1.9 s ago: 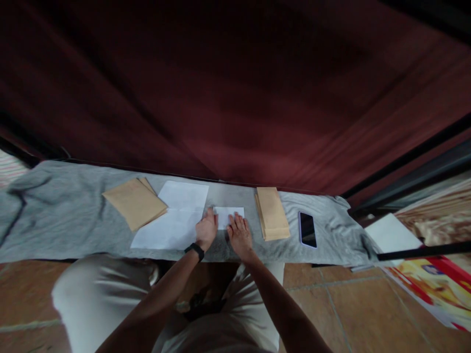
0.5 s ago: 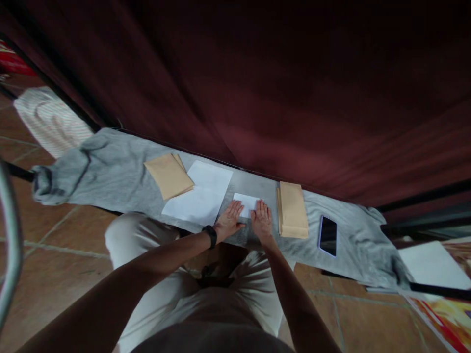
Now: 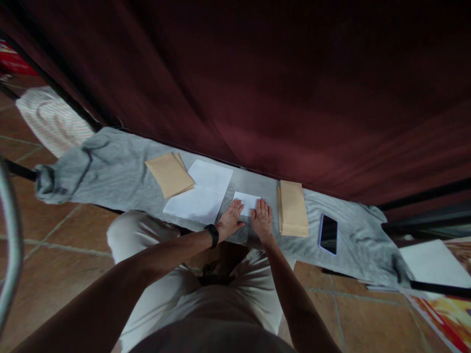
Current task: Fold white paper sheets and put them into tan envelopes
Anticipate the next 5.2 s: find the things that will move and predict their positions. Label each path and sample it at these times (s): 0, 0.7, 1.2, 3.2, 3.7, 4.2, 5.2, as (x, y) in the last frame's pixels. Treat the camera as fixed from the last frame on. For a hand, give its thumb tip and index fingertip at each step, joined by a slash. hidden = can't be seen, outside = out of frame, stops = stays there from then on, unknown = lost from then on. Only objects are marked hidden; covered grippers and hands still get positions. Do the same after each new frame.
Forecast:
folded white paper sheet: (247, 205) (247, 205) (247, 203) (253, 214) (252, 208) stops
left hand: (244, 224)/(243, 206) (244, 223)/(244, 207) (246, 209)/(247, 197) unknown
right hand: (254, 211)/(259, 201) (254, 212)/(259, 201) (254, 210)/(259, 201) (253, 216)/(249, 209) (247, 216)/(251, 205) (260, 217)/(264, 207) (257, 225)/(262, 214)

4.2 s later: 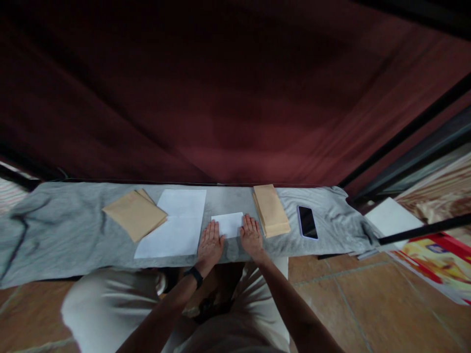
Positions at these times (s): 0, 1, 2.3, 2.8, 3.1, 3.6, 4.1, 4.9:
tan paper envelope: (134, 215) (134, 215) (129, 213) (120, 217) (113, 219) (202, 224) (206, 227) (214, 243)
left hand: (222, 237)/(218, 223) (232, 247)/(228, 231) (157, 223)/(137, 222) unknown
right hand: (243, 229)/(244, 218) (242, 237)/(244, 225) (237, 238)/(237, 225) (236, 239)/(236, 226) (237, 239)/(236, 226) (227, 237)/(226, 232) (220, 243)/(218, 238) (231, 245)/(226, 241)

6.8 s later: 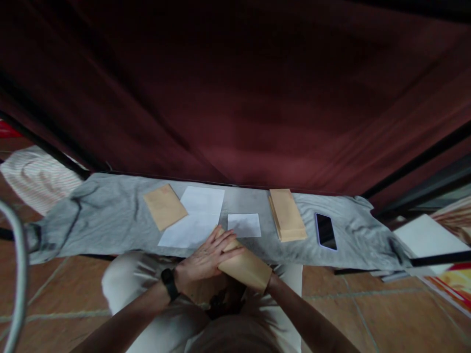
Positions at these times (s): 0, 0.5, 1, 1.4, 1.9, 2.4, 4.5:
folded white paper sheet: (244, 226) (244, 226) (244, 226) (244, 226) (247, 224) (260, 221) (257, 227)
tan paper envelope: (240, 262) (234, 255) (217, 242) (209, 227) (207, 228) (207, 227) (227, 227)
left hand: (223, 266)/(243, 250) (221, 257)/(239, 241) (213, 248)/(233, 233) (207, 237)/(214, 213) (208, 240)/(214, 214) (208, 239)/(214, 213) (230, 239)/(238, 214)

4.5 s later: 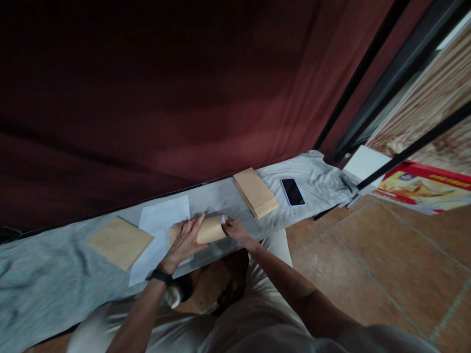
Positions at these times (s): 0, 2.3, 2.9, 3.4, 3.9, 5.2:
tan paper envelope: (199, 232) (207, 213) (217, 215) stops
left hand: (206, 243)/(204, 215) (203, 233)/(202, 232) (220, 229)/(216, 226) (216, 222)/(213, 222) (210, 201)/(207, 202) (231, 234)/(231, 221)
right hand: (222, 226)/(222, 232) (226, 220)/(225, 222) (238, 225)/(237, 222) (227, 234)/(223, 222) (227, 234)/(223, 221) (237, 227)/(232, 217)

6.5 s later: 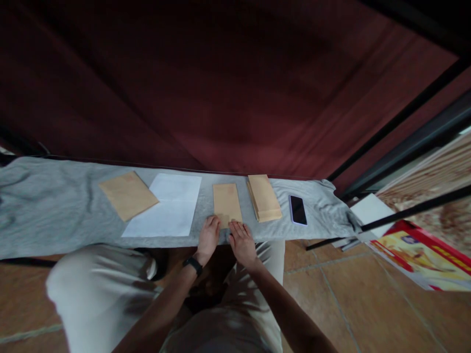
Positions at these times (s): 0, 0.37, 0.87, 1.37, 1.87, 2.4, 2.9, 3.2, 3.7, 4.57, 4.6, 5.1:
left hand: (218, 225)/(222, 225) (217, 226)/(218, 216) (224, 219)/(219, 207) (228, 225)/(233, 219) (233, 219)/(236, 210) (235, 194)/(237, 187) (231, 227)/(235, 216) (228, 239)/(230, 225) (227, 236)/(225, 226) unknown
right hand: (230, 237)/(229, 224) (243, 233)/(242, 221) (234, 231)/(230, 220) unknown

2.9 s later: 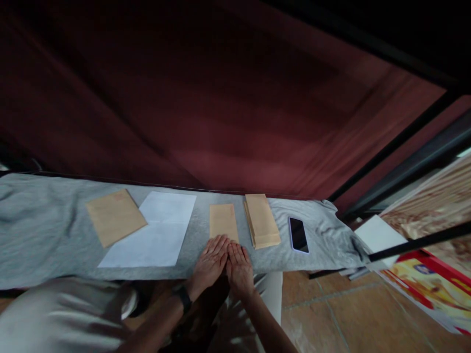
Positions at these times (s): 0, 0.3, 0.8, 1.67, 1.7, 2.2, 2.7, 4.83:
tan paper envelope: (224, 227) (224, 228) (224, 229) (216, 226) (216, 226) (214, 230) (215, 231) (229, 231)
left hand: (225, 256)/(231, 242) (221, 271)/(225, 253) (220, 268)/(219, 255) unknown
right hand: (229, 261)/(228, 246) (230, 266)/(229, 251) (240, 251)/(237, 245) (221, 263)/(217, 248) (221, 264)/(217, 249) (218, 270)/(214, 253) (227, 268)/(223, 253) (233, 256)/(227, 256)

